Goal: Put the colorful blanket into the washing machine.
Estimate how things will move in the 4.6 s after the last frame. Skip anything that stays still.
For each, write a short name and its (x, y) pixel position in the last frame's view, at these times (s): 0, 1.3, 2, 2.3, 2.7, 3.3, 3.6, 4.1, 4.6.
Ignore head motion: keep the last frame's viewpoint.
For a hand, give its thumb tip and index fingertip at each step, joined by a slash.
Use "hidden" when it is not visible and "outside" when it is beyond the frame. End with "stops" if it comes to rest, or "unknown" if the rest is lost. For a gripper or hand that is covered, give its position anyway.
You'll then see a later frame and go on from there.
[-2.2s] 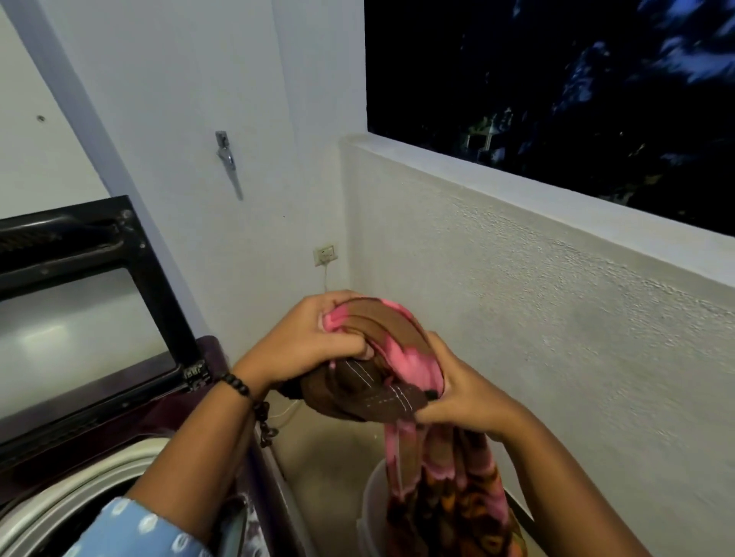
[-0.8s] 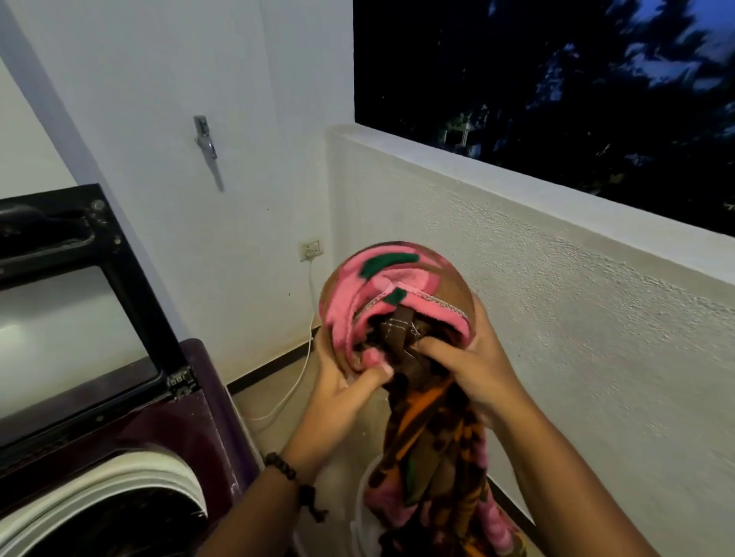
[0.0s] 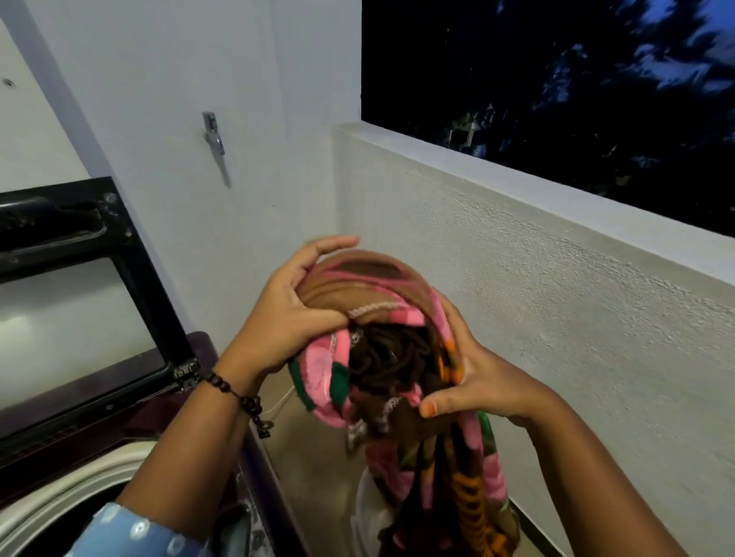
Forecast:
colorful floral fleece blanket: (385, 362) (392, 394) (390, 301) (395, 315) (392, 380) (387, 316) (390, 291) (412, 342) (396, 359)
left hand: (359, 321)/(359, 244) (409, 354)/(407, 284) (335, 271)/(302, 230) (351, 325)/(300, 240) (410, 401)/(405, 248) (347, 286)/(311, 219) (338, 279)/(300, 232) (409, 398)/(375, 227) (391, 332)/(386, 273)
right hand: (417, 414)/(426, 288) (408, 367)/(412, 261) (417, 387)/(420, 310) (432, 359)/(451, 290) (403, 368)/(392, 285) (436, 383)/(472, 272) (420, 355)/(431, 299) (432, 345)/(441, 273) (404, 367)/(433, 253)

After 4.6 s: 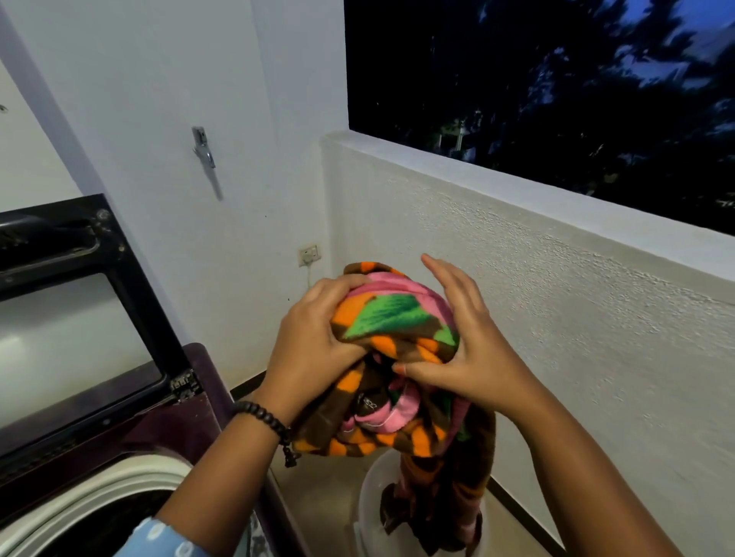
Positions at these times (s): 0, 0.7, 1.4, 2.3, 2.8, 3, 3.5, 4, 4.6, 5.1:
colorful floral fleece blanket: (390, 362) (382, 298) (396, 345) (411, 280) (435, 336) (433, 352) (409, 332) (412, 347) (193, 512) outside
left hand: (384, 335)/(377, 277) (330, 305)/(293, 268) (397, 346)/(380, 248) (364, 307)/(325, 283) (411, 394)/(329, 246) (408, 376)/(369, 265) (301, 297)/(267, 254) (323, 307)/(274, 255) (67, 531)/outside outside
right hand: (398, 369)/(422, 256) (417, 347)/(442, 291) (407, 342)/(409, 263) (455, 323)/(482, 266) (441, 311)/(451, 247) (422, 317)/(430, 248) (489, 356)/(504, 236) (447, 363)/(455, 279) (273, 450)/(272, 357) (135, 484)/(166, 362)

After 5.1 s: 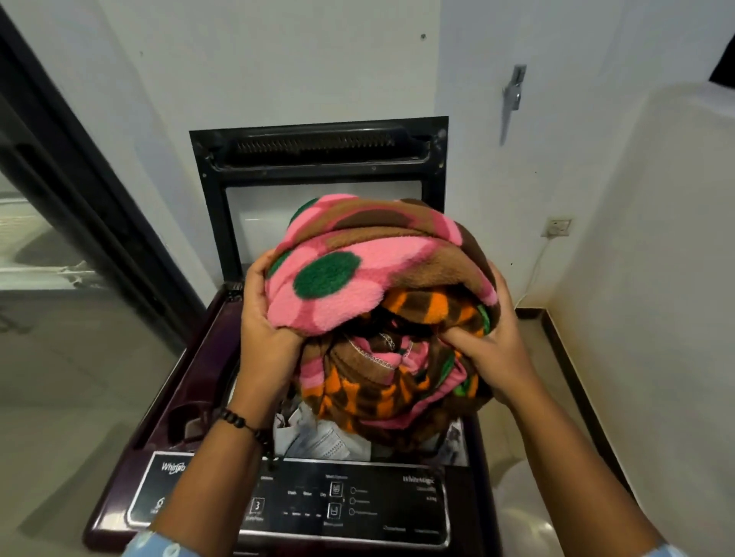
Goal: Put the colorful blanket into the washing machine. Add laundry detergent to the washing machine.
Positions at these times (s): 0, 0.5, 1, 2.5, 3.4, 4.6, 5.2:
colorful floral fleece blanket: (382, 319) (309, 357) (345, 396) (359, 441) stops
left hand: (330, 300)/(290, 248) (275, 332)/(252, 304) (339, 362)/(326, 356) (447, 369)/(444, 321) outside unknown
right hand: (438, 327)/(472, 259) (339, 354)/(360, 316) (350, 370)/(362, 345) (457, 376)/(487, 336) outside unknown

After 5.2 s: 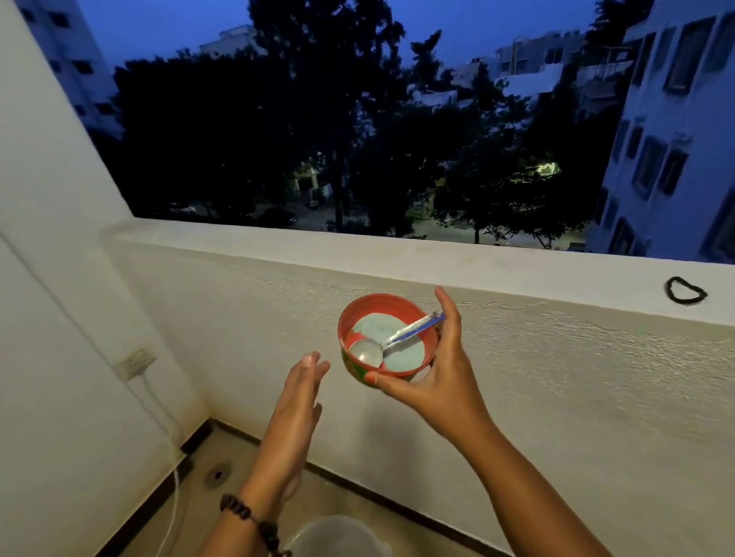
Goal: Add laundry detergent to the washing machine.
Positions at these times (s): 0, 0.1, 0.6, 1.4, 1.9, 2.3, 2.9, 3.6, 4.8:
red and green detergent tub: (387, 338) (345, 360) (62, 538) outside hidden hidden hidden outside outside
metal measuring spoon: (394, 341) (352, 362) (69, 540) outside hidden hidden hidden outside outside
left hand: (312, 359)/(321, 345) (271, 379)/(291, 366) outside/(51, 504) unknown
right hand: (364, 378)/(436, 285) (325, 404)/(392, 302) outside/(140, 428) unknown

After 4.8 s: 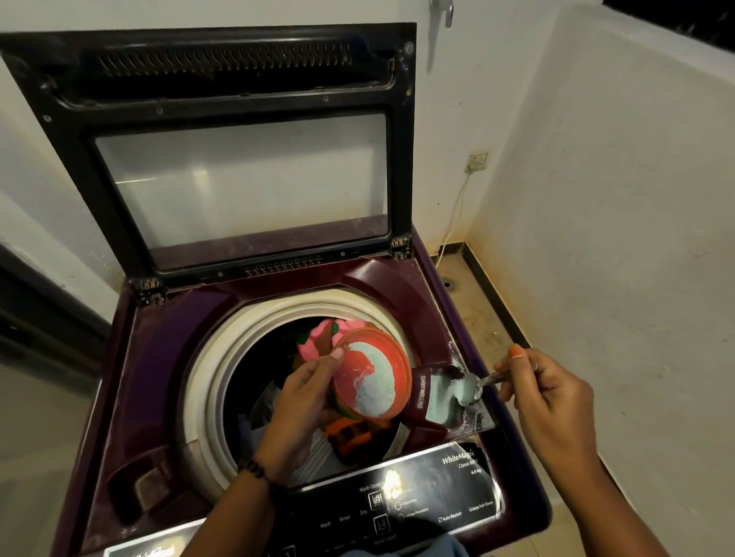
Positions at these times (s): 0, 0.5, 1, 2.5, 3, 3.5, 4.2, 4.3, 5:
red and green detergent tub: (371, 376) (375, 377) (384, 387) (369, 384) (368, 383) (374, 385) (376, 375) (370, 373) (389, 374)
metal measuring spoon: (487, 381) (478, 372) (416, 371) (494, 387) (495, 389) (487, 386) (391, 379) (387, 375) (407, 376)
left hand: (340, 352)/(357, 361) (346, 353)/(361, 363) (356, 348)/(371, 369) (339, 356)/(357, 366) (336, 356)/(354, 365) (343, 357)/(358, 367) (332, 350)/(361, 358) (327, 349)/(357, 355) (310, 346)/(341, 342)
right hand: (521, 347)/(497, 377) (508, 354)/(484, 364) (453, 380)/(431, 373) (529, 364)/(506, 387) (523, 360)/(499, 386) (511, 357)/(492, 383) (404, 402)/(426, 344) (379, 426)/(429, 337) (371, 429)/(416, 331)

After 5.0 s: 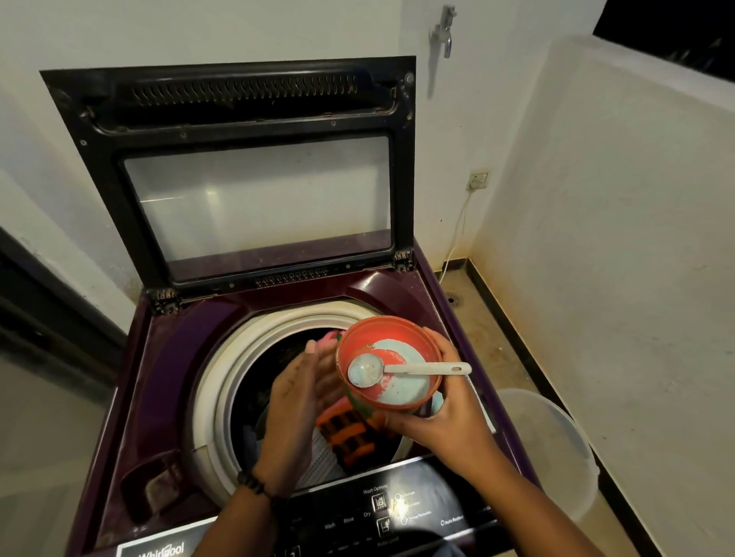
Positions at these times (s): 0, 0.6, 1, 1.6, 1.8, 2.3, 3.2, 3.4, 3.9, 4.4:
red and green detergent tub: (389, 366) (417, 351) (492, 340) (680, 331) outside outside outside outside outside outside
metal measuring spoon: (405, 369) (453, 357) (564, 348) outside outside outside outside outside outside outside
left hand: (318, 342)/(346, 341) (343, 340)/(369, 347) (450, 325)/(464, 322) (713, 298)/(709, 297) outside outside outside outside outside outside
right hand: (373, 416)/(414, 330) (424, 409)/(456, 316) (530, 397)/(569, 308) outside outside outside outside outside outside outside

